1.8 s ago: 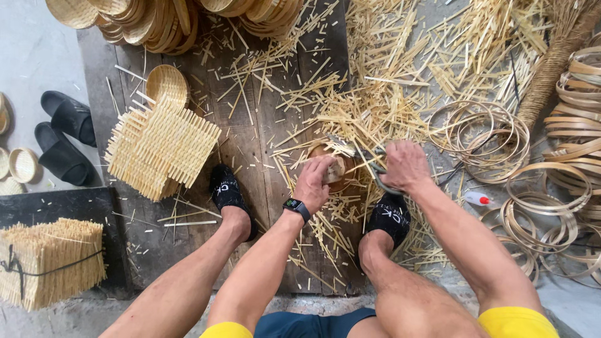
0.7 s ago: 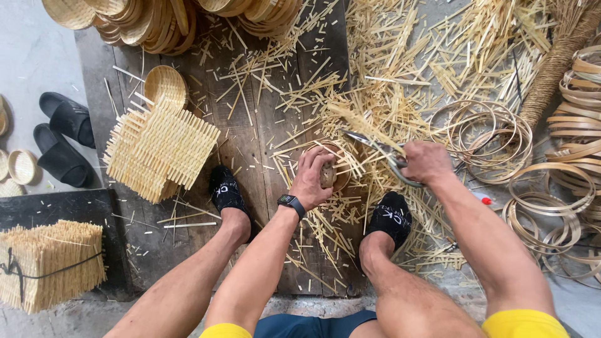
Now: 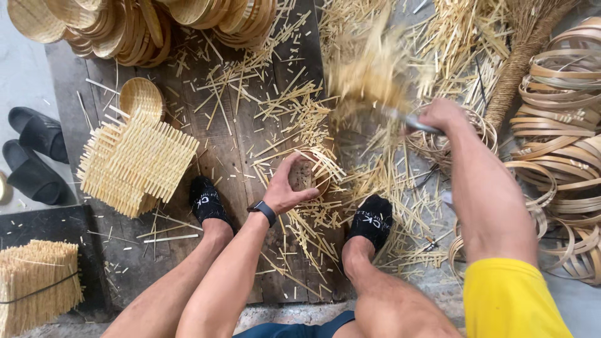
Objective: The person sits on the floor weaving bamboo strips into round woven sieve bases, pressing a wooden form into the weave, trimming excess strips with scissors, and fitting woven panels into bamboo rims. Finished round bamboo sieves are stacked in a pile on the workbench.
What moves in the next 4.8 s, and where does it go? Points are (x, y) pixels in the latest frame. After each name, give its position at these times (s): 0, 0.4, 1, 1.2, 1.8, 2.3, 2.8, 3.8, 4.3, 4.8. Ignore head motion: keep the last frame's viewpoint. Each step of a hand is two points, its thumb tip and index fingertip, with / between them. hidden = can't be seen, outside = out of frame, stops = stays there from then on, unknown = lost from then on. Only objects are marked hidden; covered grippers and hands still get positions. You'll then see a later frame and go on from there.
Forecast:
large metal scissors: (408, 120) (375, 144) (366, 142) stops
round wooden form with block handle: (308, 174) (308, 174) (308, 174) (315, 179) (300, 179) (288, 179) (287, 185) (287, 181) (277, 172) hidden
round woven bamboo sieve: (312, 171) (309, 178) (319, 186) (318, 182) (316, 178) (314, 171) (320, 168) hidden hidden hidden
woven bamboo panel: (153, 158) (153, 158) (153, 158) (153, 158) (153, 158) (153, 158) (153, 158) (153, 158) (145, 145) (277, 149)
small bunch of bamboo strip offcuts: (325, 164) (325, 164) (330, 164) (355, 168) hidden hidden hidden hidden hidden hidden
left hand: (315, 190)/(295, 153) (299, 155)/(297, 153) (316, 160)/(313, 159) (307, 159)/(307, 159) (303, 187)/(306, 184) (306, 181)/(304, 179) (311, 161)/(314, 159) (304, 153)/(312, 165) (194, 148)/(195, 141) (270, 188)/(284, 172)
right hand: (406, 131)/(422, 131) (370, 156)/(386, 157) (336, 168)/(339, 168) (366, 152)/(355, 148) (334, 174)/(336, 179) (336, 174)/(337, 173) (323, 182)/(333, 176) (344, 172)/(333, 167) (330, 163)/(326, 164) (344, 159)/(336, 159)

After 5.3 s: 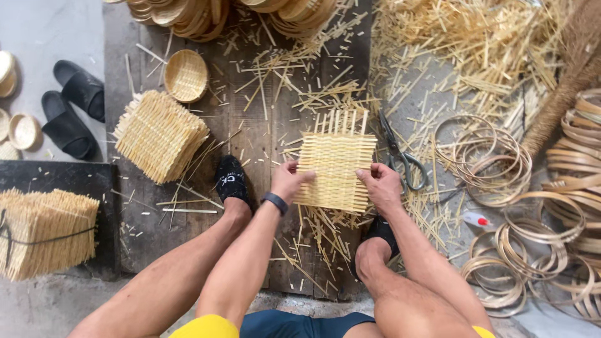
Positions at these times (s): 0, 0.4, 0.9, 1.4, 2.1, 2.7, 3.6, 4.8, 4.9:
woven bamboo panel: (335, 169) (334, 173) (344, 179) (344, 179) (344, 179) (344, 179) (344, 179) (344, 187) (345, 187)
thin bamboo rim hoop: hidden hidden (457, 148) (394, 222) (373, 237) (342, 191) (337, 167) (328, 169) (329, 169)
left hand: (314, 174)/(298, 162) (308, 180)/(303, 170) (312, 149)/(299, 132) (366, 169)/(368, 188) (327, 137)/(335, 182) (317, 137)/(310, 157) (312, 159)/(309, 150) (306, 163)/(301, 156) (307, 162)/(303, 156)
right hand: (359, 171)/(361, 167) (367, 170)/(373, 166) (447, 153)/(445, 151) (392, 192)/(394, 176) (344, 192)/(345, 186) (386, 149)/(364, 167) (367, 163)/(365, 158) (356, 165)/(354, 162) (356, 166)/(354, 163)

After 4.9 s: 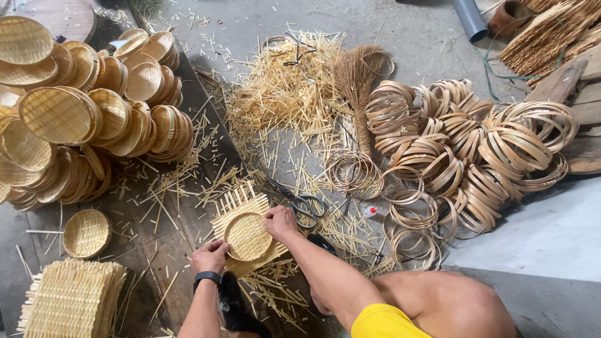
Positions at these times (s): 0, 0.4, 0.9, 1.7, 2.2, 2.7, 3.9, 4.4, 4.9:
large metal scissors: (297, 201) (297, 201) (297, 201) (297, 201) (297, 201) (297, 201) (297, 201) (301, 206) (309, 205)
woven bamboo panel: (248, 234) (247, 231) (245, 232) (252, 229) (251, 231) (248, 232) (253, 232) (253, 223) (250, 220)
thin bamboo rim hoop: (249, 237) (251, 237) (250, 239) (260, 238) (258, 239) (257, 244) (253, 250) (256, 242) (251, 240)
left hand: (228, 242)/(222, 239) (230, 242)/(224, 238) (231, 244)/(226, 240) (248, 215)/(249, 210) (248, 214)/(249, 213) (250, 212)/(251, 218) (268, 256)/(242, 234) (268, 248)/(256, 229) (264, 248)/(256, 229)
right hand: (267, 221)/(265, 220) (267, 223)/(268, 221) (268, 223)/(269, 218) (259, 258)/(261, 269) (265, 223)/(272, 228) (262, 220)/(277, 226) (313, 223)/(320, 201) (317, 231)/(318, 215) (319, 229)/(325, 214)

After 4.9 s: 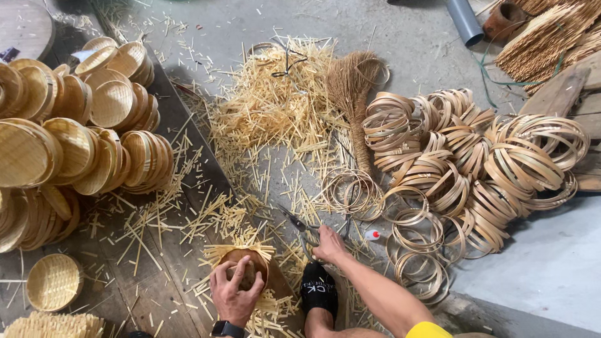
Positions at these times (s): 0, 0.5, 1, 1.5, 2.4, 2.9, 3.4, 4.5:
large metal scissors: (305, 230) (297, 242) (294, 244) (281, 246) (286, 230) (285, 230) (283, 230) (280, 232)
round wooden form with block handle: (244, 270) (248, 275) (241, 256) (244, 252) (249, 254) stops
woven bamboo panel: (242, 265) (246, 268) (238, 247) (239, 245) (243, 249) (239, 254) (239, 252) (246, 256)
thin bamboo rim hoop: (244, 270) (248, 275) (241, 255) (243, 253) (247, 254) stops
left hand: (258, 279)/(248, 259) (264, 279)/(230, 267) (260, 255)/(224, 255) (264, 247)/(227, 254) (260, 266)/(239, 242) (260, 270)/(242, 245) (253, 266)/(241, 247) (261, 270)/(240, 251)
right hand: (316, 249)/(322, 232) (299, 258)/(312, 243) (308, 258)/(320, 239) (300, 256)/(313, 244) (304, 228)/(310, 223) (306, 228)/(311, 224) (303, 228)/(308, 224) (296, 236)/(306, 222)

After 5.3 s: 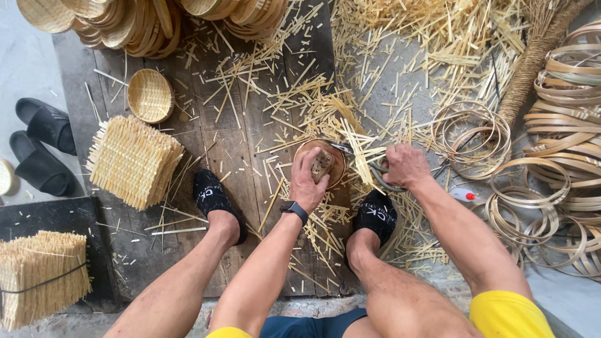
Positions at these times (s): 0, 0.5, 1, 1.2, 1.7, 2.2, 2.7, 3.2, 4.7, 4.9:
large metal scissors: (366, 159) (378, 153) (393, 133) stops
round wooden form with block handle: (321, 164) (323, 168) (324, 179) (328, 183) (327, 184) (326, 187) (330, 173) (339, 172) (353, 164) (323, 112)
woven bamboo panel: (321, 164) (323, 168) (325, 177) (330, 182) (328, 187) (326, 190) (327, 176) (322, 165) outside outside
thin bamboo rim hoop: (321, 164) (322, 168) (324, 177) (328, 182) (327, 187) (326, 190) (331, 175) (330, 163) outside outside
left hand: (324, 177)/(318, 149) (322, 181)/(326, 155) (320, 154)/(318, 151) (328, 160)/(325, 156) (306, 178)/(313, 180) (307, 184)/(312, 186) (314, 185)/(319, 184) (325, 162)/(321, 150) outside outside
right hand: (387, 167)/(395, 160) (387, 161)/(403, 160) (357, 173)/(368, 155) (344, 174)/(346, 169) (350, 182)/(349, 182) (349, 183)/(350, 183) (347, 186)/(346, 187) (332, 176)/(339, 172) (354, 175)/(354, 142) (325, 129)/(336, 96)

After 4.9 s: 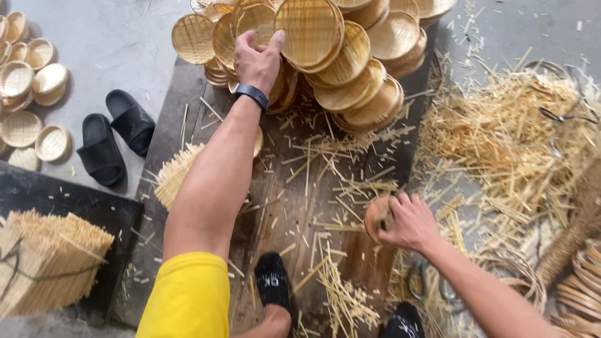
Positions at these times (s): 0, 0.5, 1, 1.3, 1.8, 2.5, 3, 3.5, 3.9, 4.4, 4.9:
round wooden form with block handle: (383, 220) (361, 194) (361, 195) (363, 201) (365, 205) (364, 202) (364, 201) (366, 203) (363, 200) stops
woven bamboo panel: (257, 28) (241, 19) (241, 19) (241, 19) (241, 19) (241, 19) (241, 19) (241, 19) (241, 19) (230, 32) (207, 18)
thin bamboo rim hoop: (257, 28) (262, 51) hidden hidden hidden hidden hidden hidden hidden hidden hidden
stack of round bamboo sieves: (312, 35) (316, 43) outside outside outside outside outside outside outside outside hidden
stack of round bamboo sieves: (250, 34) (250, 34) (250, 34) (250, 34) (250, 34) (250, 34) (250, 34) (250, 34) (250, 34) (232, 43) (211, 25)
left hand: (281, 38)/(250, 38) (326, 61)/(306, 64) (266, 11)/(267, 19) outside outside outside outside outside (223, 14)/outside (215, 46)/(208, 43) (200, 31)/(190, 59)
right hand: (381, 235)/(398, 210) (347, 199)/(373, 181) (347, 199)/(373, 184) (350, 205)/(373, 193) (353, 210)/(376, 196) (351, 207)/(375, 194) (351, 207)/(374, 193) (353, 209)/(375, 194) (350, 205)/(373, 193) stops

